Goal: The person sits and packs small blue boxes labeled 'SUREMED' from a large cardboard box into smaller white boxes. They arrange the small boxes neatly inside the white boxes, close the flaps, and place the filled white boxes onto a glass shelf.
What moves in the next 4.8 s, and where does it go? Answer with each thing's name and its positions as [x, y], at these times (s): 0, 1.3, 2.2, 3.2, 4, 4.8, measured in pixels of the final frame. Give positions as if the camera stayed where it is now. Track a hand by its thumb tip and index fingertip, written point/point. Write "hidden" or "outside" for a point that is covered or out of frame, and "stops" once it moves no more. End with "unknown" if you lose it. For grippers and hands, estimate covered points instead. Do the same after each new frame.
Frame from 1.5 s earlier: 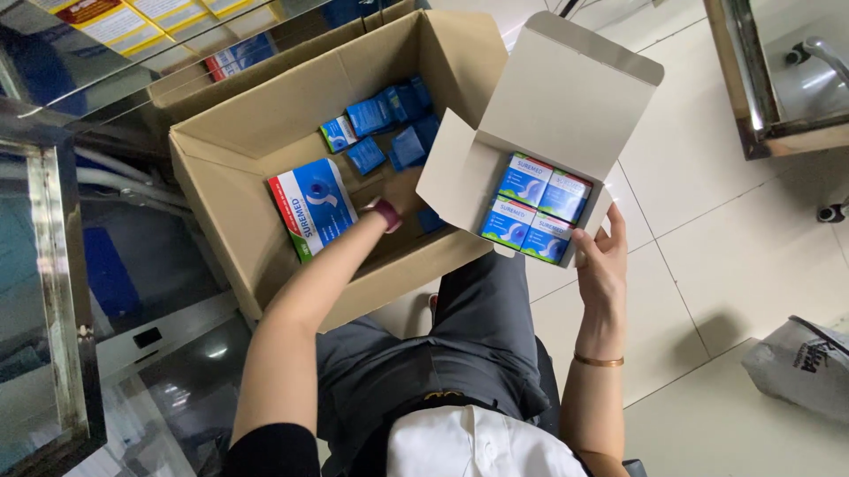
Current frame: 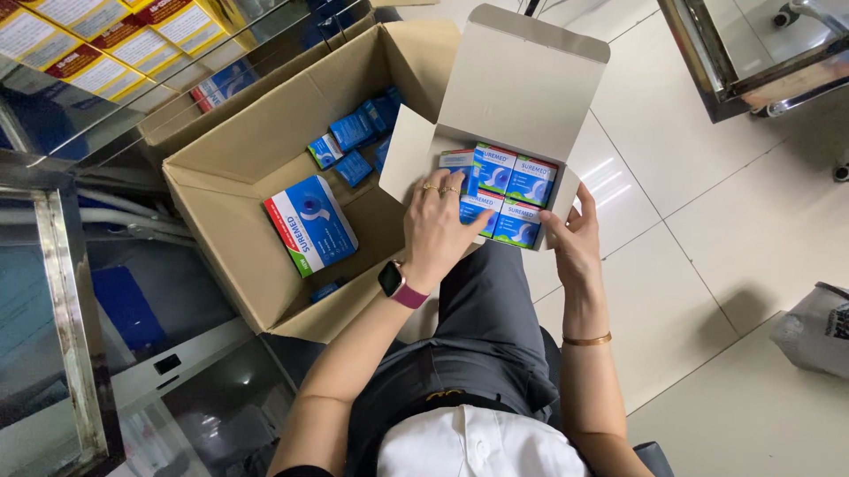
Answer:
small blue SUREMED box: [458, 171] hidden [457, 153] stops
small blue SUREMED box: hidden hidden hidden [361, 133] [498, 209] [448, 201]
left hand: [487, 211]/[457, 173] [483, 197]/[517, 167] [455, 171]/[463, 136] [378, 153]/[358, 116] [483, 227]/[498, 190] [442, 217]/[443, 187]

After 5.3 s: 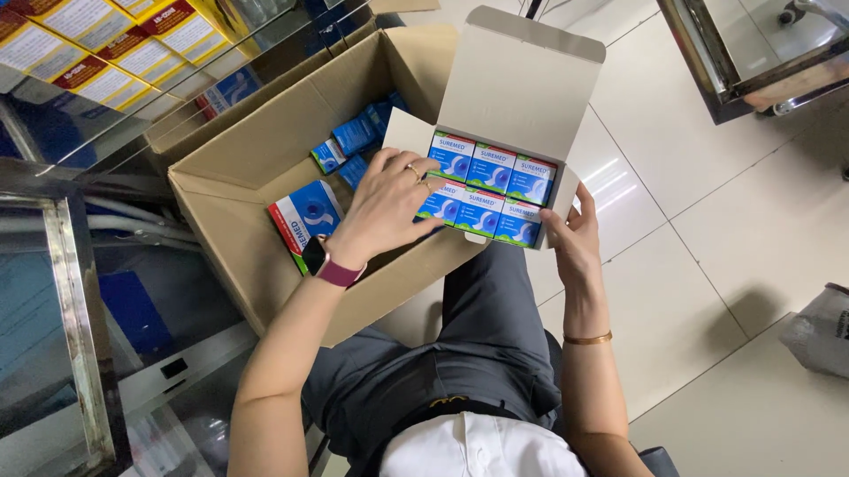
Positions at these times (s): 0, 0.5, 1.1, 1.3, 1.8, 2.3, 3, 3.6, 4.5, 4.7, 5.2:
small blue SUREMED box: hidden hidden hidden hidden hidden hidden [341, 163] [493, 198] [534, 183] [530, 179] [527, 172]
left hand: [440, 220]/[438, 183] [422, 235]/[434, 172] [425, 218]/[442, 169] [426, 219]/[432, 188] [347, 156]/[326, 136] [421, 220]/[418, 210] [329, 191]/[325, 182] [497, 225]/[488, 167] [338, 141]/[329, 137] [335, 172]/[326, 163] [367, 175]/[348, 149]

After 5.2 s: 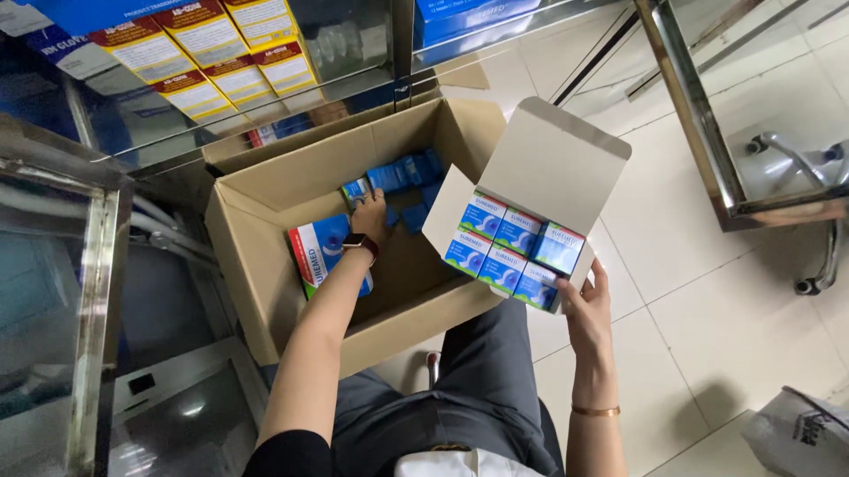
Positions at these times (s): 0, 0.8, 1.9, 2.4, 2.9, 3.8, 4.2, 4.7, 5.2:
white carton with open lid: [523, 235] [522, 231] [514, 215] [514, 216] [519, 214] [524, 221] [521, 216] [525, 221] [522, 227]
small blue SUREMED box: [483, 216] [485, 212] [483, 199] [477, 200] [481, 201] [485, 207] [481, 204] [486, 210] [479, 212]
small blue SUREMED box: [467, 252] [464, 242] [460, 228] [455, 233] [461, 234] [464, 240] [463, 239] [467, 245] [464, 248]
small blue SUREMED box: [558, 248] [558, 247] [545, 231] [546, 233] [554, 231] [558, 237] [556, 233] [564, 238] [559, 242]
small blue SUREMED box: [383, 216] [538, 288] [536, 276] [538, 278] [552, 280] [549, 281] [561, 284] [561, 285] [545, 281]
left hand: [389, 219]/[377, 191] [545, 306]/[523, 278] [546, 280]/[524, 245] [544, 288]/[521, 253] [557, 292]/[533, 252] [543, 269]/[526, 258] [575, 291]/[540, 272] [569, 286]/[548, 249] [386, 184]/[382, 175]
right hand: [558, 283]/[588, 255] [574, 279]/[590, 259] [553, 265]/[569, 242] [570, 263]/[590, 249] [564, 280]/[541, 276] [572, 283]/[546, 285] [568, 281]/[543, 284] [575, 286]/[551, 280] [567, 288]/[561, 269]

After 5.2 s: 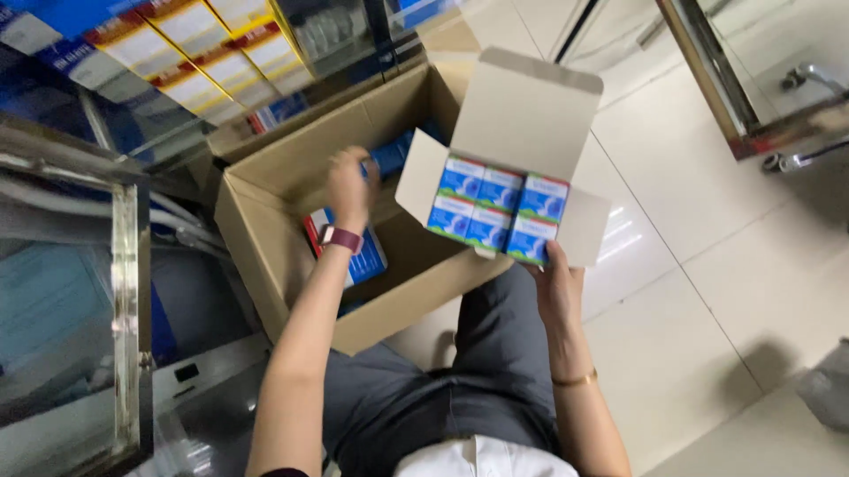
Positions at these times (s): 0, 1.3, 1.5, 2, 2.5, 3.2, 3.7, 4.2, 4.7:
small blue SUREMED box: hidden [456, 184] [489, 203] [492, 219] [490, 213] [498, 183] stops
small blue SUREMED box: [365, 172] [365, 172] [365, 172] [365, 172] [365, 172] [362, 176] [361, 179] [337, 146] [487, 226]
left hand: [370, 163]/[364, 154] [447, 182]/[443, 140] [483, 204]/[493, 183] [488, 244]/[494, 173] [496, 243]/[481, 188] [413, 156]/[399, 135] [362, 173]/[359, 167] [356, 158]/[318, 134] [500, 235]/[466, 198]

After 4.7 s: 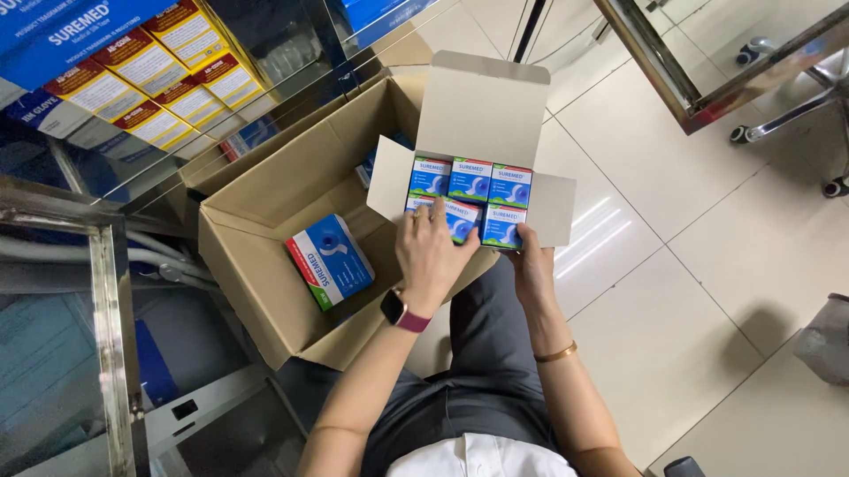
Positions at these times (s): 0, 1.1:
left hand: [474, 229]/[436, 197] [354, 182]/[350, 181]

